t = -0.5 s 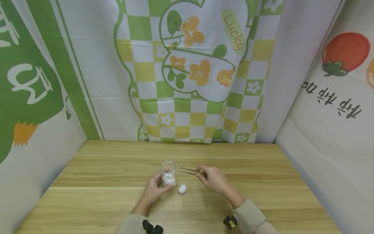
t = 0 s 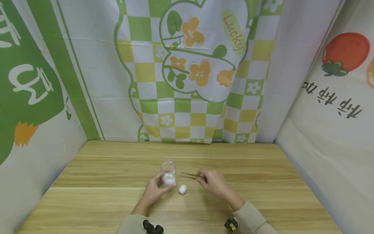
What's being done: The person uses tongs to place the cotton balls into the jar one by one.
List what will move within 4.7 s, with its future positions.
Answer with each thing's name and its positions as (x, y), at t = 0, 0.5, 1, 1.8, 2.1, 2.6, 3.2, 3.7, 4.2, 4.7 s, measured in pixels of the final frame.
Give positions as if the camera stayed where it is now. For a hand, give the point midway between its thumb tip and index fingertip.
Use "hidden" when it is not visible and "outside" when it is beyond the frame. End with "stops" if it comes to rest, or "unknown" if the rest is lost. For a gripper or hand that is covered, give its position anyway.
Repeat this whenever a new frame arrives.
metal tweezers: (196, 176) (196, 182) (197, 185) (197, 187) (198, 186) (197, 184) (197, 179) (197, 174) (197, 169) (192, 166)
white cotton ball: (182, 189) (182, 189) (182, 189) (182, 189) (182, 188) (182, 186) (181, 181) (182, 174) (181, 167) (177, 164)
right hand: (192, 176) (192, 182) (193, 184) (192, 187) (193, 186) (193, 184) (193, 179) (194, 175) (194, 170) (190, 167)

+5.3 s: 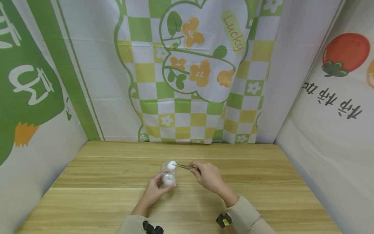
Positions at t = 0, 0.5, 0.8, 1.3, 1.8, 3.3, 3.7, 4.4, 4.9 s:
metal tweezers: (188, 167) (186, 168) (186, 168) (192, 169) (199, 170) (203, 175) (205, 178) (207, 183) (207, 186)
right hand: (185, 168) (184, 169) (184, 170) (188, 170) (195, 171) (198, 176) (198, 178) (201, 179) (200, 182)

